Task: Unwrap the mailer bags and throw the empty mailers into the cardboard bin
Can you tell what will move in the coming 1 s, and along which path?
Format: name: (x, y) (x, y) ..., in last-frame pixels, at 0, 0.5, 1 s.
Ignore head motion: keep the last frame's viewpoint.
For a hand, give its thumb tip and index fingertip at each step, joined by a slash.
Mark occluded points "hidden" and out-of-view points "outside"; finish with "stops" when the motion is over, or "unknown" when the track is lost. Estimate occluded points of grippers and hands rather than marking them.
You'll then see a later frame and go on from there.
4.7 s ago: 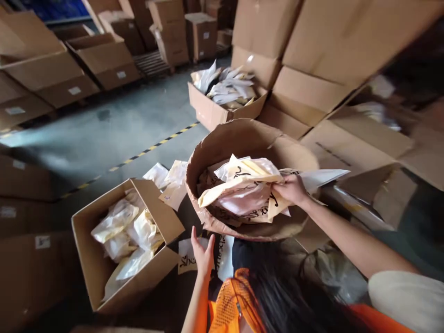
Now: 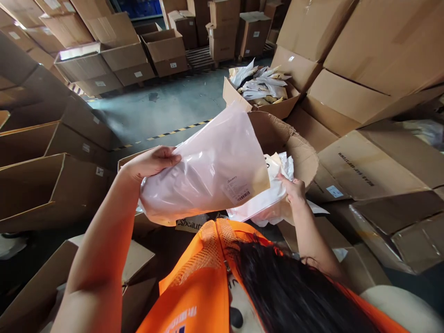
bunch of Sbeauty mailers: (271, 192) (260, 189) (258, 187)
pinkish white Sbeauty mailer: (207, 169) (177, 187) hidden
left hand: (184, 164)/(180, 164) (159, 191)/(156, 195) (236, 217)/(233, 196)

